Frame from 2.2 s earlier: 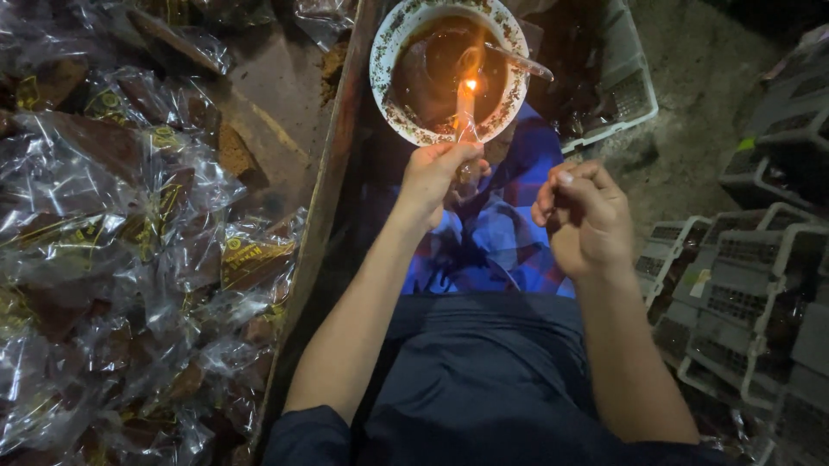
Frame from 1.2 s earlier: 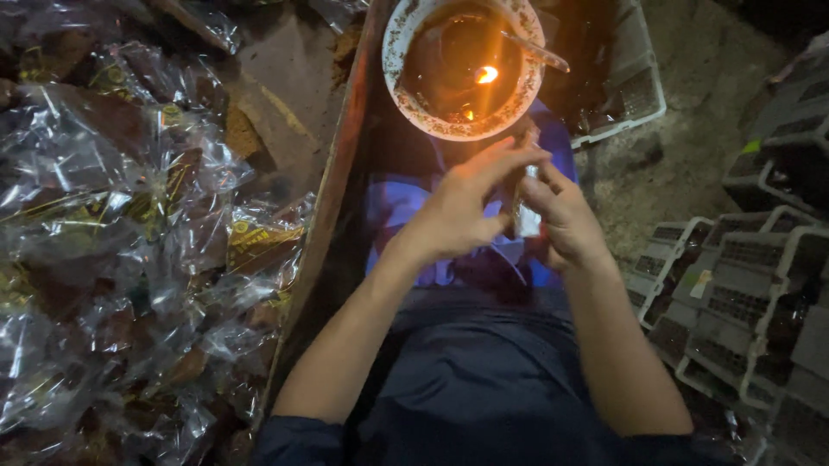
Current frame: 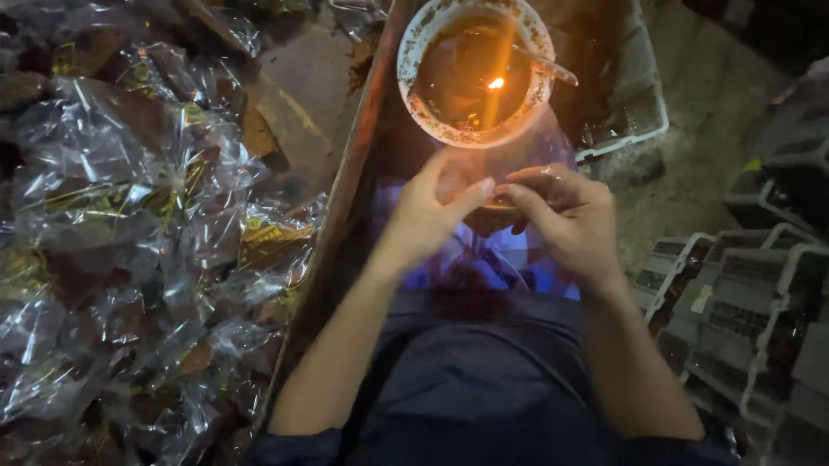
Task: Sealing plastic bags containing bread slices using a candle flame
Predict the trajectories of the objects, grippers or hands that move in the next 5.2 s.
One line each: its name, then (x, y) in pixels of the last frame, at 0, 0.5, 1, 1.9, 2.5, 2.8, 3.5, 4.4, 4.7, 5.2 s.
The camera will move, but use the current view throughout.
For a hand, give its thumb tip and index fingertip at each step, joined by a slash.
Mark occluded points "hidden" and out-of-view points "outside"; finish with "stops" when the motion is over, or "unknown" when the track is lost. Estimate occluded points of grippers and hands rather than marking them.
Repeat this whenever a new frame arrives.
bread slice in clear plastic bag: (492, 201) (508, 226) (495, 210) (502, 158) (504, 151) (500, 149) (519, 183) (642, 67) hidden hidden
bread slice in clear plastic bag: (123, 107) (123, 107) (123, 107) (123, 107) (123, 107) (123, 107) (123, 107) (123, 107) (114, 125) (502, 194)
left hand: (495, 190)/(478, 167) (482, 215)/(489, 203) (463, 199)/(481, 184) (513, 148)/(519, 152) (516, 133)/(515, 140) (517, 138)/(513, 145) (519, 216)/(514, 151) (150, 94)/(88, 68) (103, 117)/(108, 136) (508, 197)/(471, 143)
right hand: (508, 190)/(510, 180) (543, 222)/(530, 218) (513, 219)/(525, 210) (630, 178)/(638, 161) (605, 180)/(606, 179) (585, 184)/(584, 181) (539, 191)/(544, 204) (643, 163)/(697, 136) (578, 179)/(600, 148) (514, 187)/(516, 177)

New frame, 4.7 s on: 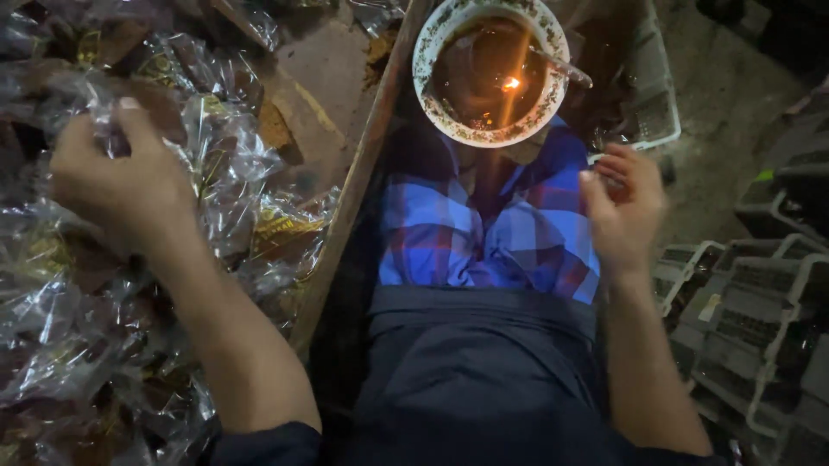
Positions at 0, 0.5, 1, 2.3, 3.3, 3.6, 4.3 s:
bread slice in clear plastic bag: (129, 116) (511, 191) (521, 223) (515, 162) (500, 146) (528, 169) (522, 202)
left hand: (118, 109)/(123, 127) (517, 194)/(481, 139) (489, 203)/(499, 198) (531, 185)/(528, 182) (526, 148)/(523, 138) (550, 197)/(540, 176) (533, 188)/(550, 164)
right hand: (587, 178)/(609, 147) (523, 185)/(525, 175) (562, 218)/(546, 203) (646, 171)/(649, 146) (579, 181)/(577, 174) (549, 167)/(549, 158) (534, 187)/(541, 191)

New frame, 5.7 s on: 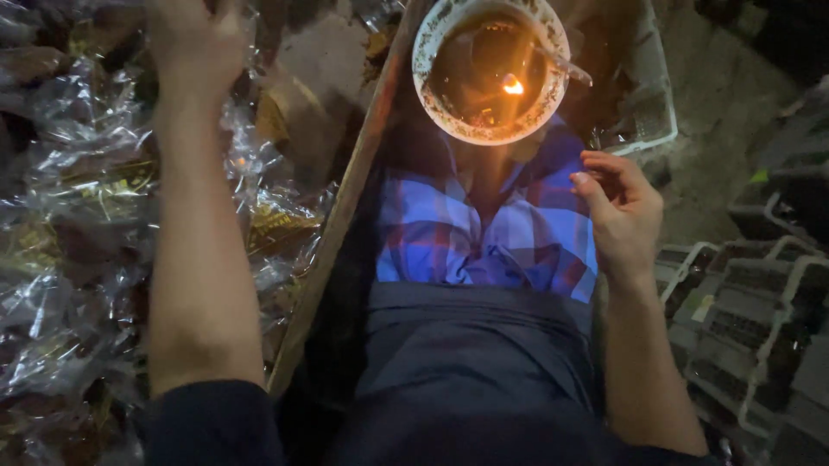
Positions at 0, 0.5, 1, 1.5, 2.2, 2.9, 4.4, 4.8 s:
bread slice in clear plastic bag: (218, 13) (501, 225) (503, 188) (483, 170) (469, 165) (476, 168) (530, 246) (528, 256)
left hand: outside (515, 169)/(522, 152) (507, 202)/(486, 161) (492, 170)/(464, 147) (476, 166)/(463, 157) (528, 182)/(517, 167) (526, 201)/(529, 219) (526, 211)/(535, 174)
right hand: (579, 182)/(585, 161) (521, 185)/(520, 179) (544, 202)/(567, 163) (523, 221)/(547, 198) (492, 217)/(525, 193) (523, 195)/(508, 176) (549, 218)/(567, 241) (530, 292)/(550, 288)

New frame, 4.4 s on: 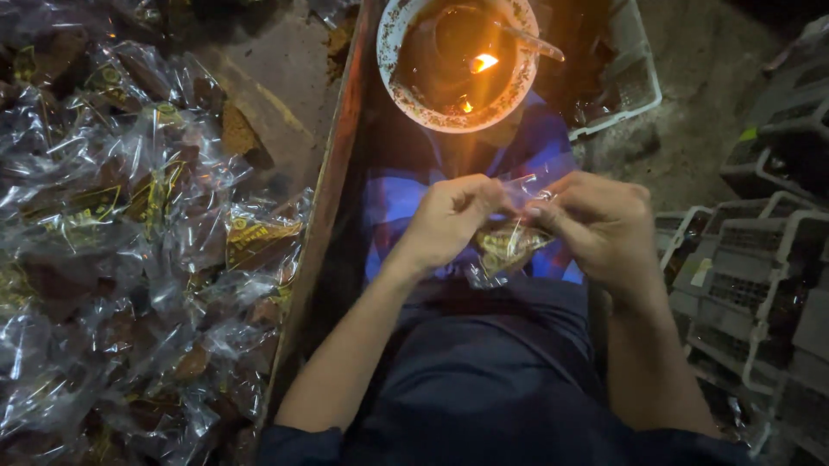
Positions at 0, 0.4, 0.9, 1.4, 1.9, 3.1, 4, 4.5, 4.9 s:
bread slice in clear plastic bag: (510, 238) (507, 249) (503, 240) (499, 195) (504, 199) (495, 197) (476, 131) stops
left hand: (503, 192)/(508, 210) (502, 203)/(509, 164) (513, 255)/(520, 218) (497, 208)/(486, 201) (494, 206)/(482, 197) (490, 181)/(504, 158) (502, 123)/(489, 138) (507, 122)/(500, 128) (506, 120)/(499, 125)
right hand: (527, 208)/(547, 229) (513, 285)/(533, 279) (521, 226)/(543, 250) (525, 185)/(546, 185) (531, 182)/(568, 123) (515, 182)/(531, 168) (560, 177)/(589, 103) (561, 176)/(575, 126) (536, 179)/(540, 156)

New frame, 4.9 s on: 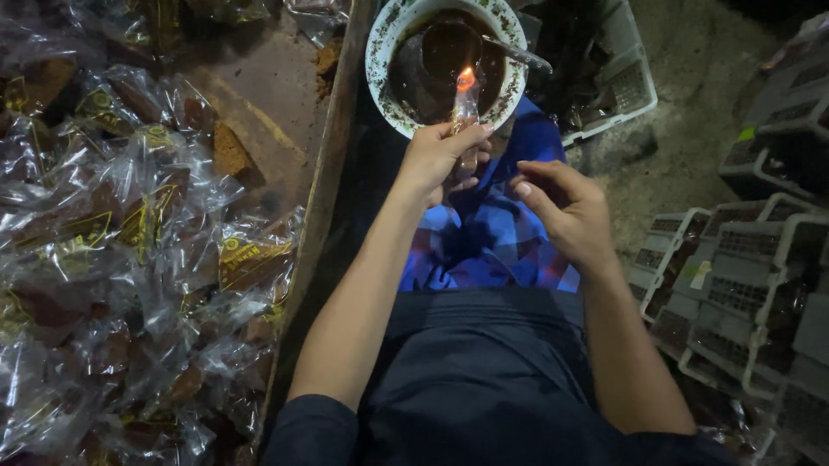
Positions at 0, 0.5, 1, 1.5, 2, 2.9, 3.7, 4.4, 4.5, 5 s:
bread slice in clear plastic bag: (464, 142) (490, 195) (497, 193) hidden hidden hidden hidden hidden hidden hidden
bread slice in clear plastic bag: hidden hidden hidden hidden (75, 161) (459, 245) (526, 252) (490, 214) (485, 216) (468, 218)
left hand: (488, 134)/(482, 138) (514, 209)/(502, 206) (504, 220)/(520, 156) (234, 140)/(190, 106) (45, 147)/(54, 139) (453, 195)/(487, 212) (495, 238)/(499, 240) (485, 213)/(485, 175) (488, 217)/(484, 173) (461, 179)/(465, 171)
right hand: (518, 191)/(521, 168) (493, 166)/(501, 160) (482, 191)/(509, 167) (595, 171)/(632, 140) (567, 168)/(573, 152) (498, 239)/(493, 240) (571, 151)/(570, 147) (530, 224)/(546, 154) (533, 199)/(540, 187) (517, 218)/(529, 182)

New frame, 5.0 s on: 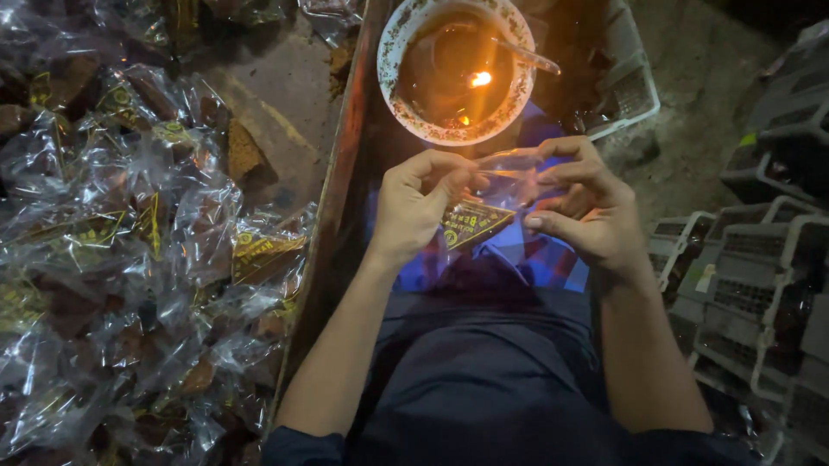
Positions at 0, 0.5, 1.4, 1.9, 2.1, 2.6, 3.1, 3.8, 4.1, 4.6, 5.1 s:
bread slice in clear plastic bag: (479, 214) (464, 199) (480, 197) (481, 186) (477, 183) (492, 192) (483, 145) (486, 146) (501, 161) (498, 176) (613, 129)
left hand: (472, 174)/(476, 167) (462, 172)/(466, 169) (478, 183)/(470, 187) (464, 162)/(461, 169) (453, 153)/(449, 164) (515, 194)/(507, 155) (495, 128)/(496, 139) (495, 124)/(495, 135) (518, 159)/(510, 169) (517, 202)/(513, 139) (407, 137)/(370, 77)
right hand: (527, 214)/(541, 178) (578, 159)/(585, 159) (513, 190)/(522, 178) (535, 168)/(539, 153) (521, 173)/(525, 171) (517, 179)/(528, 195) (625, 175)/(623, 179) (598, 175)/(591, 180) (552, 173)/(552, 170) (510, 186)/(525, 185) (600, 161)/(636, 123)

